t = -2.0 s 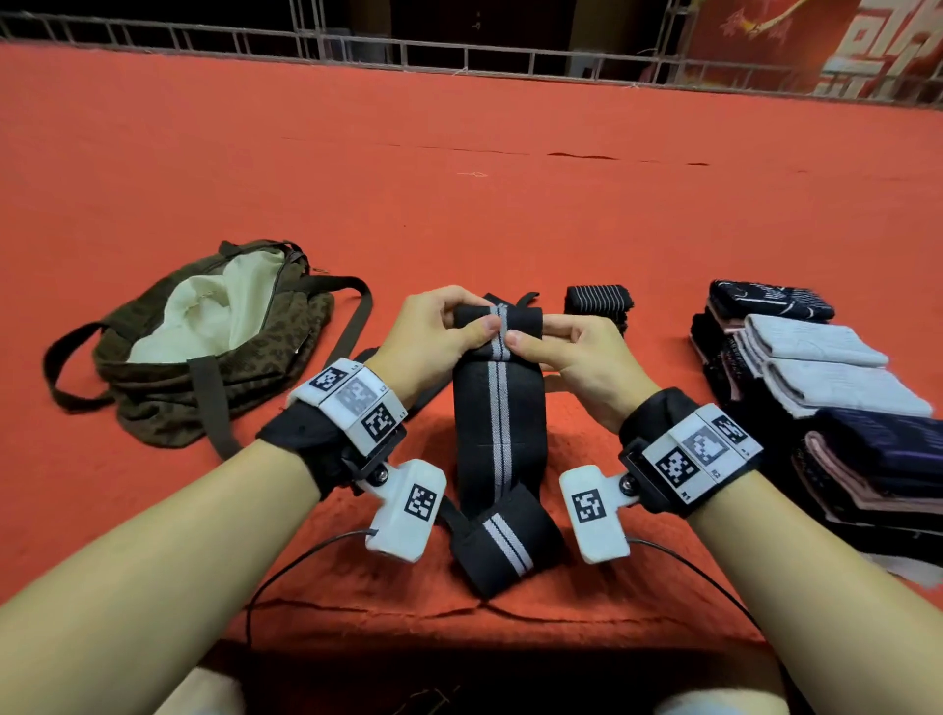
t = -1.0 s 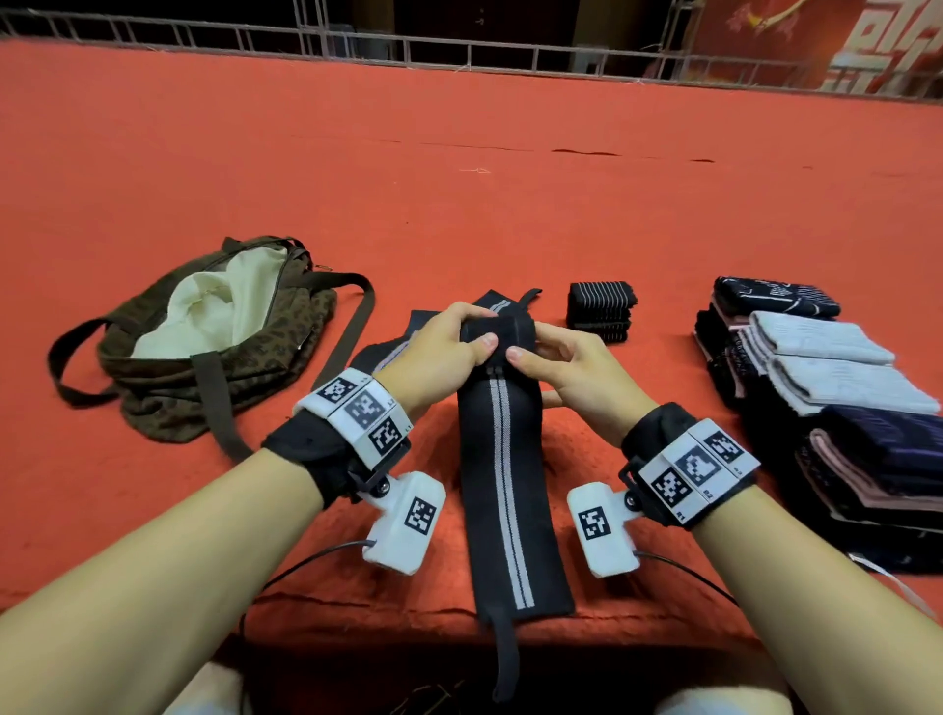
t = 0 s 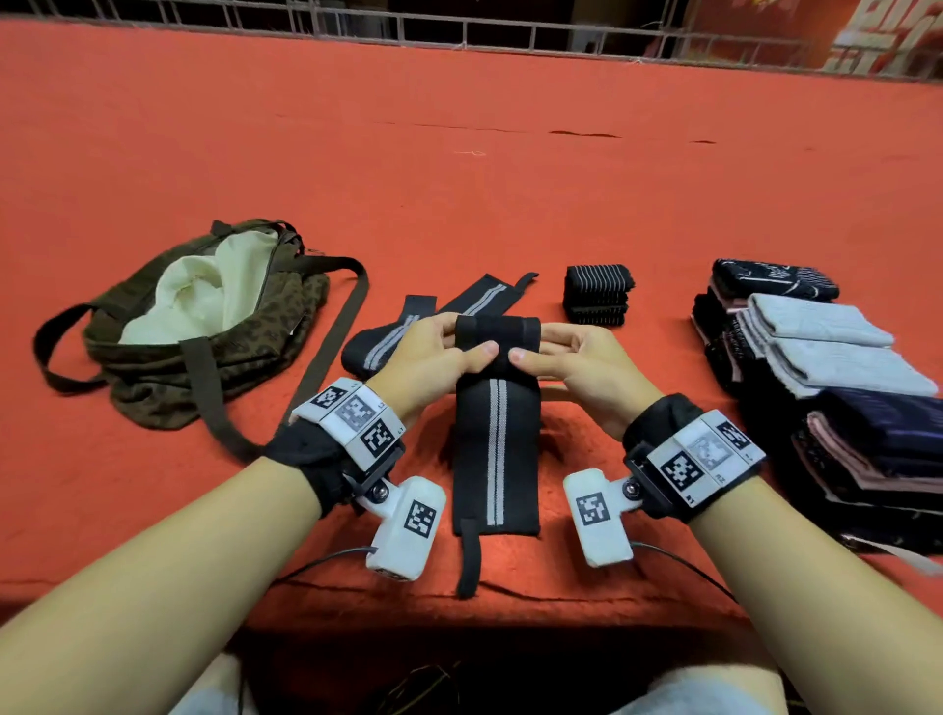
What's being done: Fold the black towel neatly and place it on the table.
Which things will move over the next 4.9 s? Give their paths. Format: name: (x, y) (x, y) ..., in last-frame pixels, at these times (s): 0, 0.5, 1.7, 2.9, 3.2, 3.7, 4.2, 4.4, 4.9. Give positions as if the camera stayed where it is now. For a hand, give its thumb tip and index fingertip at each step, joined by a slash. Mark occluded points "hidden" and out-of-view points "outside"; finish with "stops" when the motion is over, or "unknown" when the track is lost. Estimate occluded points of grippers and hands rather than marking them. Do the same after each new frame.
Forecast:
black wrap with grey stripes: (497, 420) (488, 399) (504, 369) (628, 329) (622, 339) stops
black wrap with grey stripes: (415, 321) (415, 321) (415, 321) (415, 321) (415, 321) (415, 321) (341, 297) (349, 260) (421, 323)
left hand: (491, 346)/(488, 334) (480, 297)/(505, 348) (496, 321)/(509, 362) (616, 322)/(601, 328) (601, 342)/(592, 340) (465, 268)/(469, 272) (393, 287)/(382, 290) (401, 227)/(400, 246) (446, 239)/(442, 250)
right hand: (513, 356)/(504, 339) (514, 363)/(510, 329) (529, 380)/(526, 339) (629, 319)/(643, 327) (629, 340)/(634, 345) (489, 317)/(489, 321) (401, 306)/(397, 302) (436, 237)/(413, 258) (431, 355)/(419, 385)

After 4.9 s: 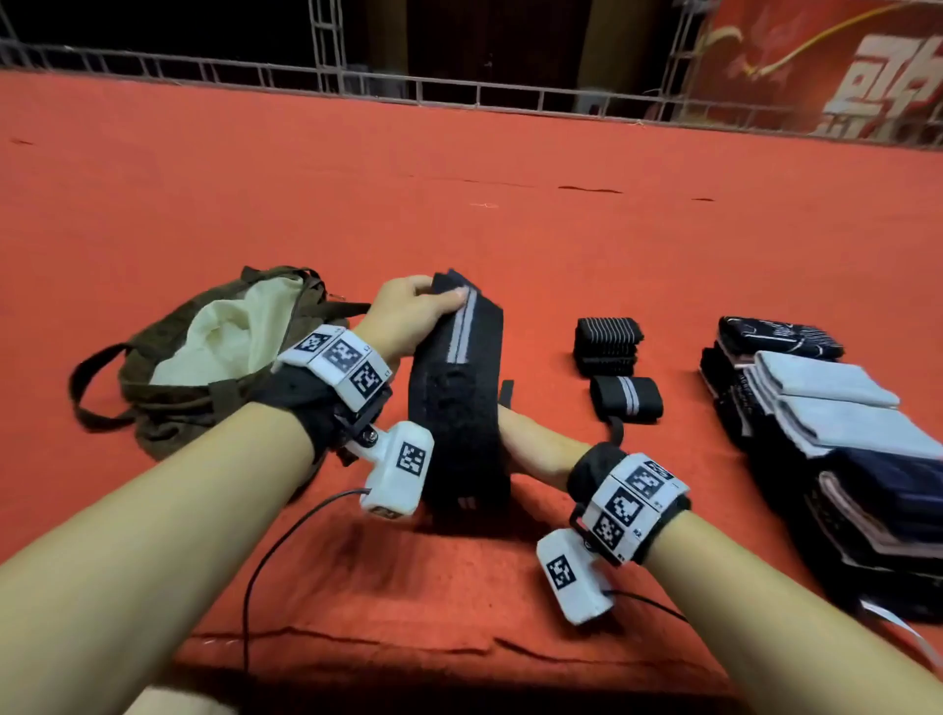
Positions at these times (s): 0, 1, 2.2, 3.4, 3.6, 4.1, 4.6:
black wrap with grey stripes: (460, 391) (456, 371) (473, 459) (486, 491) stops
left hand: (466, 295)/(462, 305) (418, 364)/(445, 327) (446, 312)/(474, 323) (482, 392)/(493, 380) (475, 388)/(493, 380) (492, 385)/(485, 376) (487, 403)/(489, 387)
right hand: (450, 405)/(436, 433) (493, 401)/(498, 369) (496, 455)/(481, 470) (524, 385)/(511, 375) (531, 393)/(521, 366) (523, 388)/(514, 365) (508, 413)/(507, 382)

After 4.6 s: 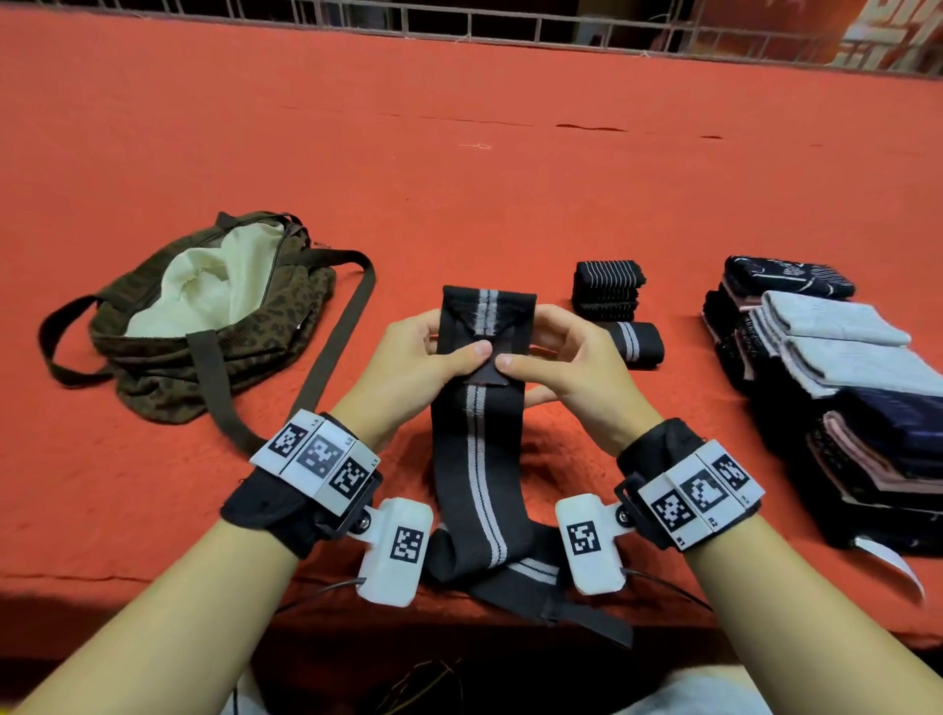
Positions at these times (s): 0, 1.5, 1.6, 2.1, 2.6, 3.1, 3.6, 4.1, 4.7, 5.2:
black wrap with grey stripes: (479, 442) (487, 452) (487, 446) (486, 448) (477, 446) (480, 435) (487, 438) (494, 431) (490, 417) (493, 397)
left hand: (484, 347)/(486, 331) (499, 342)/(500, 360) (495, 352)/(495, 349) (480, 354)/(479, 346) (486, 353)/(476, 347) (480, 317)/(487, 352) (488, 357)/(479, 340) (489, 383)/(478, 351) (478, 340)/(498, 356) (477, 372)/(479, 353)
right hand: (506, 357)/(504, 325) (517, 372)/(514, 335) (534, 369)/(514, 333) (512, 369)/(512, 350) (532, 358)/(518, 329) (507, 368)/(508, 332) (502, 356)/(500, 345) (505, 381)/(508, 345) (547, 374)/(508, 346) (508, 373)/(507, 350)

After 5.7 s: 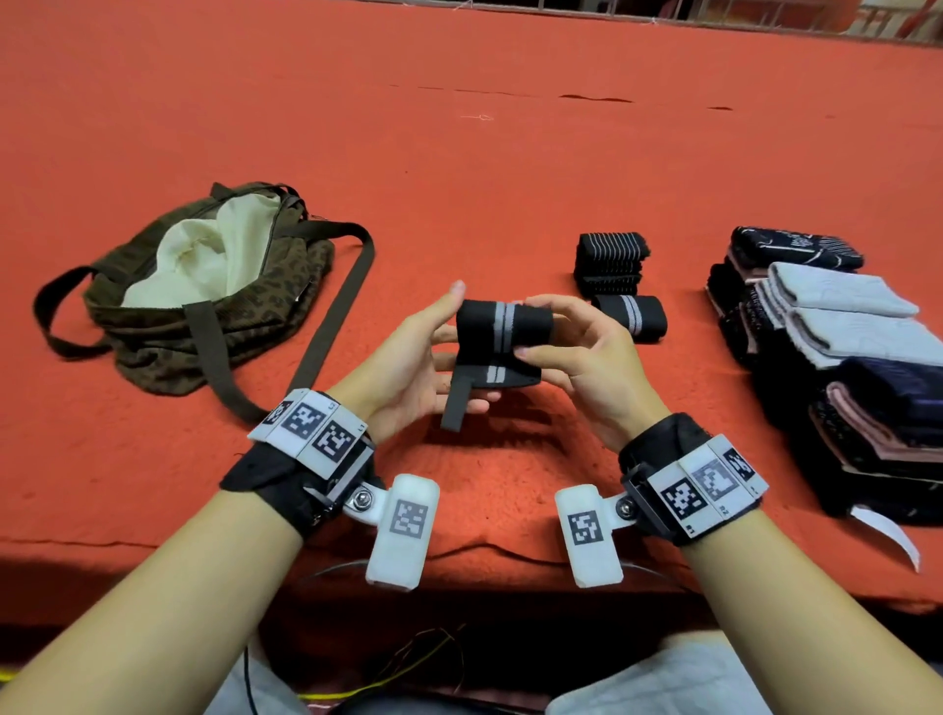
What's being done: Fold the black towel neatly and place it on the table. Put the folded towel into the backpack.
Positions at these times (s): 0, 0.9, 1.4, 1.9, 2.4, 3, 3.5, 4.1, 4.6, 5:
black wrap with grey stripes: (501, 342) (597, 313) (634, 298) (636, 299) (632, 308) stops
folded towel stack with purple top: (880, 431) (880, 431) (880, 431) (880, 431) (880, 431) (880, 431) (880, 431) (894, 443) outside outside
left hand: (473, 291)/(495, 344) (580, 312)/(565, 302) (631, 287)/(618, 288) (630, 280)/(607, 288) (633, 243)/(623, 248) (728, 163)/(745, 162) outside/(877, 391) (918, 412)/(860, 444) outside/(911, 471) outside
right hand: (522, 360)/(522, 311) (617, 305)/(613, 307) (658, 281)/(662, 287) (661, 265)/(657, 292) (655, 253)/(668, 243) (756, 172)/(747, 150) outside outside/(899, 459) outside outside

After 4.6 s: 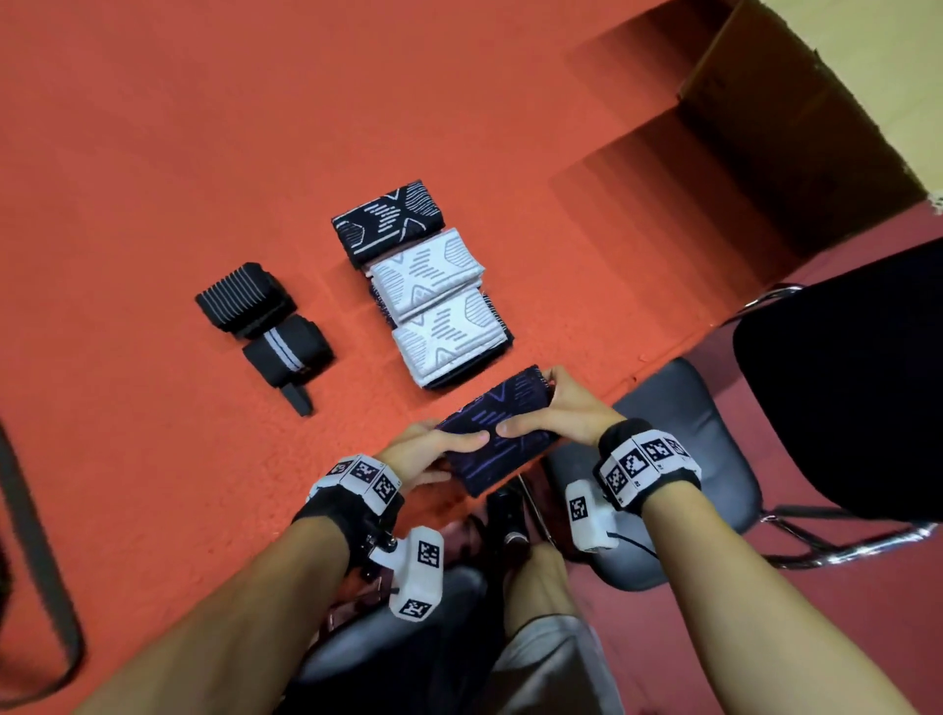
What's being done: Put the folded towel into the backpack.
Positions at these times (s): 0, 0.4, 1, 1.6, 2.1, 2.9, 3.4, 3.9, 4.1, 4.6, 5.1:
folded towel stack with purple top: (498, 429) (420, 463) outside outside outside outside outside outside outside outside outside
olive leopard-print bag: outside outside outside outside outside outside outside outside outside outside (85, 454)
left hand: (494, 441)/(488, 432) (429, 473)/(431, 363) outside outside outside outside outside outside outside outside outside
right hand: (512, 433)/(531, 397) (417, 453)/(425, 397) outside outside outside outside outside outside outside outside (21, 377)/(28, 335)

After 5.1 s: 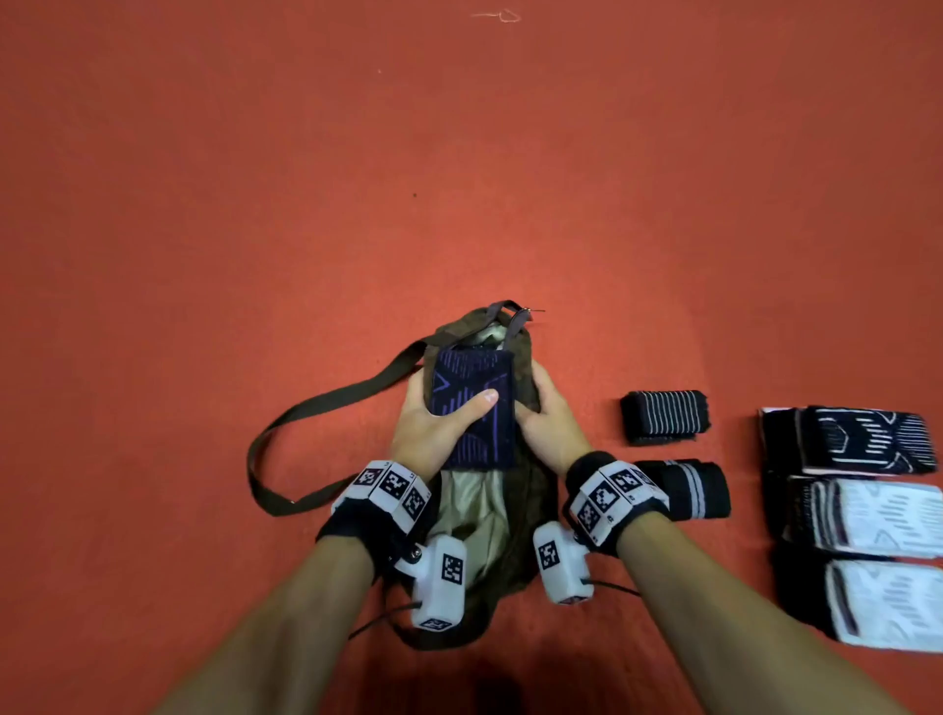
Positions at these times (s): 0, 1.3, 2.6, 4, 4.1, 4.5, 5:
folded towel stack with purple top: (473, 407) (464, 403) (425, 395) stops
olive leopard-print bag: (477, 472) (476, 463) (489, 455) (489, 455) (489, 455) (489, 455) (469, 427)
folded towel stack with white top: (881, 604) (881, 604) (881, 604) (768, 674) (695, 650) (479, 570) (453, 540)
left hand: (493, 399)/(455, 372) (426, 377)/(417, 384) (779, 495)/(775, 502) (793, 706)/(716, 550) (709, 675)/(636, 531) (486, 569)/(428, 514) (392, 520)/(387, 526)
right hand: (498, 395)/(509, 356) (439, 391)/(471, 383) (896, 473)/(904, 438) (762, 634)/(725, 591) (708, 562)/(672, 561) (473, 568)/(460, 518) (451, 529)/(437, 514)

